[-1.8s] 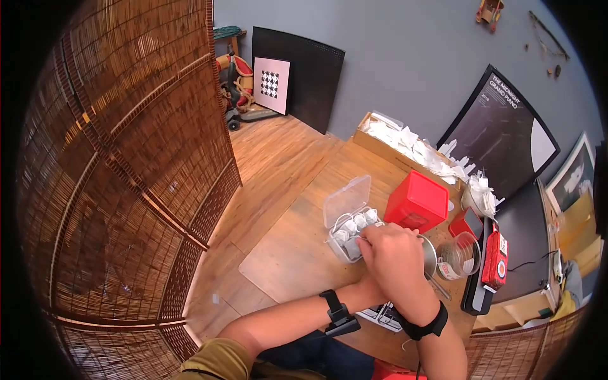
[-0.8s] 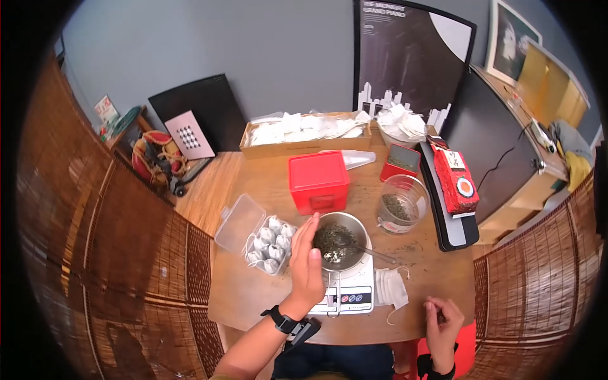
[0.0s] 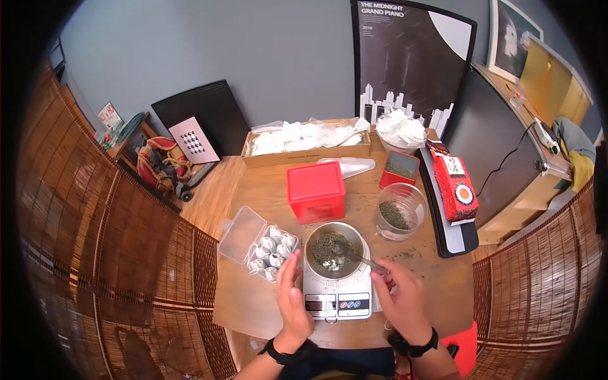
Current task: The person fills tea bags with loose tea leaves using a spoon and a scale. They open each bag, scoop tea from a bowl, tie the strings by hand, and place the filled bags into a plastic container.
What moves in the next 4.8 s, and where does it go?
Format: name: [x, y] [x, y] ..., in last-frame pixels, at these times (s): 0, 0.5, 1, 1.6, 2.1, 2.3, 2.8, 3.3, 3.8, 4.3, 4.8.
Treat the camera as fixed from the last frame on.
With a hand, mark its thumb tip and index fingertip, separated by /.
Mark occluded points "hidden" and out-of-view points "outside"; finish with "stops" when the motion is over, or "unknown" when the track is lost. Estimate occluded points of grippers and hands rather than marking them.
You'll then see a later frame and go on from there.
metal spoon: [359, 257] [345, 293] [277, 290] [293, 291] [293, 294] [293, 295] [294, 297] [295, 299] [311, 300] [358, 250] [343, 262]
steel cup with wire handle: [334, 251] [334, 251] [330, 252] [409, 210] [410, 202] [413, 193] [359, 235] [335, 250] stops
left hand: [300, 292]/[300, 257] [328, 305]/[343, 297] [276, 290]/[287, 306] [295, 296]/[302, 313] [296, 301]/[303, 316] [297, 302]/[306, 317] [299, 303]/[308, 316] [297, 304]/[309, 317] [312, 308]/[336, 310] [291, 288]/[276, 270] [259, 277]/[250, 262]
right hand: [373, 279]/[377, 264] [365, 312]/[368, 297] [348, 298]/[348, 287] [422, 256]/[411, 253] [428, 243]/[428, 242] [431, 246]/[431, 234] [384, 280]/[373, 279] [344, 293]/[335, 287] [340, 339]/[342, 331] [373, 281]/[371, 274] [355, 283]/[357, 277]

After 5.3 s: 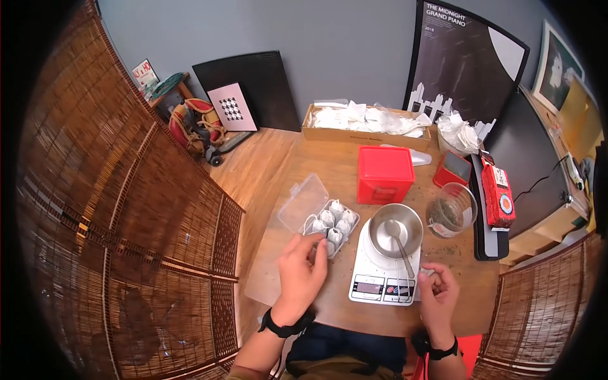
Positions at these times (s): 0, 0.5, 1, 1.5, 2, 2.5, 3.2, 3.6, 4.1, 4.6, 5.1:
white drawstring tea bag: [329, 248] [331, 239] [398, 286] [425, 300] [481, 207] [469, 200] [441, 283] [432, 308] [434, 313] [425, 315] [423, 318]
left hand: [324, 243]/[323, 237] [337, 233]/[333, 230] [396, 291]/[398, 287] [428, 306]/[435, 286] [406, 301]/[410, 269] [387, 299]/[390, 268] [414, 299]/[421, 285] [430, 312]/[436, 302] [435, 315]/[438, 311] [422, 318]/[428, 307] [421, 318]/[425, 314]
right hand: [418, 275]/[421, 268] [437, 293]/[439, 289] [409, 314]/[423, 285] [419, 314]/[425, 288] [477, 215]/[485, 197] [469, 208]/[472, 195] [446, 295]/[450, 273] [430, 322]/[439, 303] [438, 321]/[444, 308] [433, 319]/[436, 313] [434, 319]/[437, 315]

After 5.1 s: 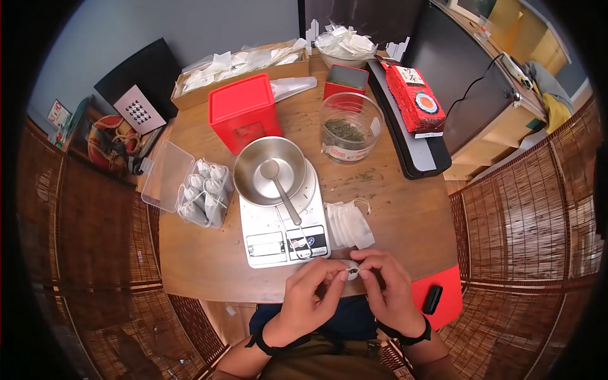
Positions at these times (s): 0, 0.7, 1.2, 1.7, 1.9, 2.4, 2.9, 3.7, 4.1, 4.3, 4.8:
white drawstring tea bag: [351, 271] [338, 271] [343, 269] [340, 265] [339, 265] [339, 266] [342, 269] [359, 178] [367, 107] [361, 94] [365, 89]
left hand: [343, 273]/[345, 267] [328, 278]/[332, 273] [333, 274]/[333, 271] [330, 272]/[329, 265] [333, 274]/[333, 265] [328, 273]/[330, 266] [339, 281]/[338, 255] [319, 256]/[304, 203] [260, 243]/[249, 216] [241, 235]/[232, 217] [248, 239]/[237, 226]
right hand: [363, 270]/[364, 265] [349, 276]/[350, 268] [356, 268]/[356, 264] [350, 274]/[352, 263] [346, 274]/[348, 265] [351, 271]/[352, 265] [355, 272]/[356, 264] [354, 194]/[363, 168] [366, 109]/[369, 89] [359, 99]/[368, 79] [364, 89]/[368, 67]

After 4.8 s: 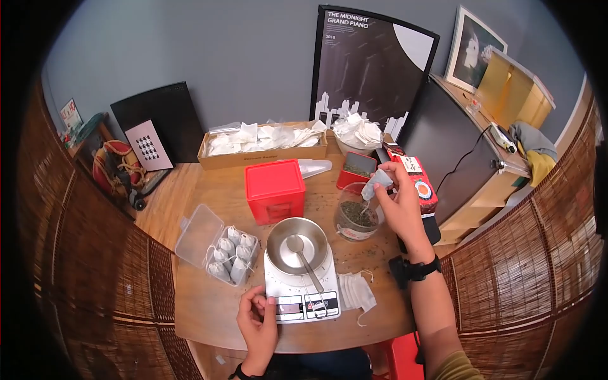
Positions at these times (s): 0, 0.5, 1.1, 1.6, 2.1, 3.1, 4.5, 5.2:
white drawstring tea bag: [377, 183] [378, 182] [376, 182] [368, 182] [365, 187] [372, 197] [385, 271] [380, 283]
left hand: [273, 299]/[263, 287] [271, 299]/[261, 289] [273, 300]/[263, 290] [273, 301]/[262, 290] [273, 301]/[263, 291] [273, 301]/[263, 292] [272, 306]/[262, 294] [232, 269]/[232, 255]
right hand: [377, 184]/[382, 165] [378, 180]/[376, 171] [379, 174]/[378, 166] [372, 171]/[373, 166] [371, 175]/[372, 175] [373, 184]/[377, 185] [401, 280]/[403, 279] [395, 302]/[398, 297]

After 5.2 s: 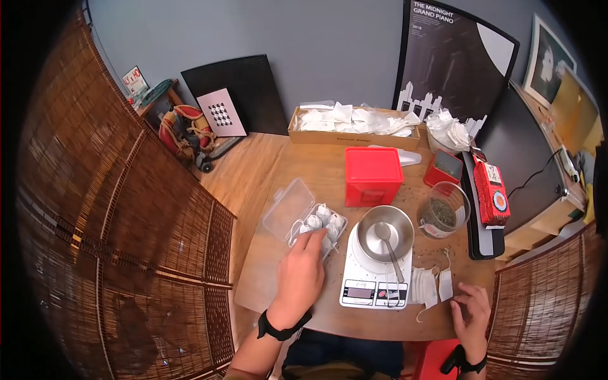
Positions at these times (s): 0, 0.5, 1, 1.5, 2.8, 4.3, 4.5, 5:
white drawstring tea bag: [326, 244] [308, 248] [364, 284] [401, 307] [396, 319] [397, 360] [395, 350] [439, 289]
left hand: [320, 248]/[323, 234] [311, 243]/[302, 223] [352, 289]/[350, 271] [394, 315]/[398, 297] [392, 315]/[394, 302] [388, 374]/[400, 359] [389, 367]/[397, 352] [411, 319]/[420, 292]
right hand: [455, 305]/[459, 301] [456, 306]/[459, 304] [410, 316]/[418, 310] [406, 316]/[413, 309] [403, 319]/[408, 312] [399, 376]/[412, 359] [388, 371]/[403, 349] [437, 309]/[446, 289]

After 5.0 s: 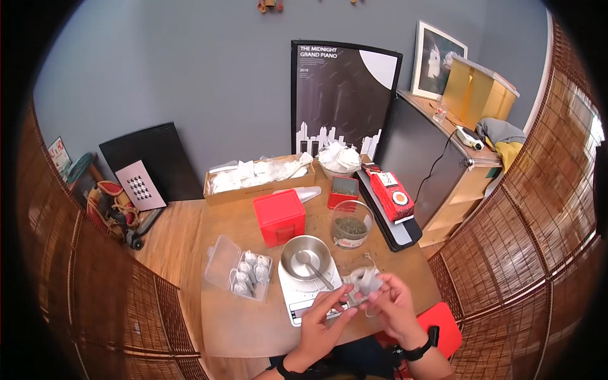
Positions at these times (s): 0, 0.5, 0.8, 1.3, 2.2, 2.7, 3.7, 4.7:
white drawstring tea bag: [366, 282] [365, 204] [363, 204] [362, 199] [355, 219] [362, 211] [355, 224] [362, 223]
left hand: [352, 312]/[347, 289] [270, 294]/[277, 303] [279, 293]/[286, 306] [284, 292]/[289, 305] [289, 296]/[291, 307] [297, 300]/[297, 311] stops
right hand: [370, 296]/[371, 279] [374, 207]/[373, 199] [368, 203]/[370, 197] [369, 198]/[372, 195] [361, 214]/[362, 211] [369, 209]/[371, 208] [363, 219]/[367, 219] [374, 221]/[375, 224]

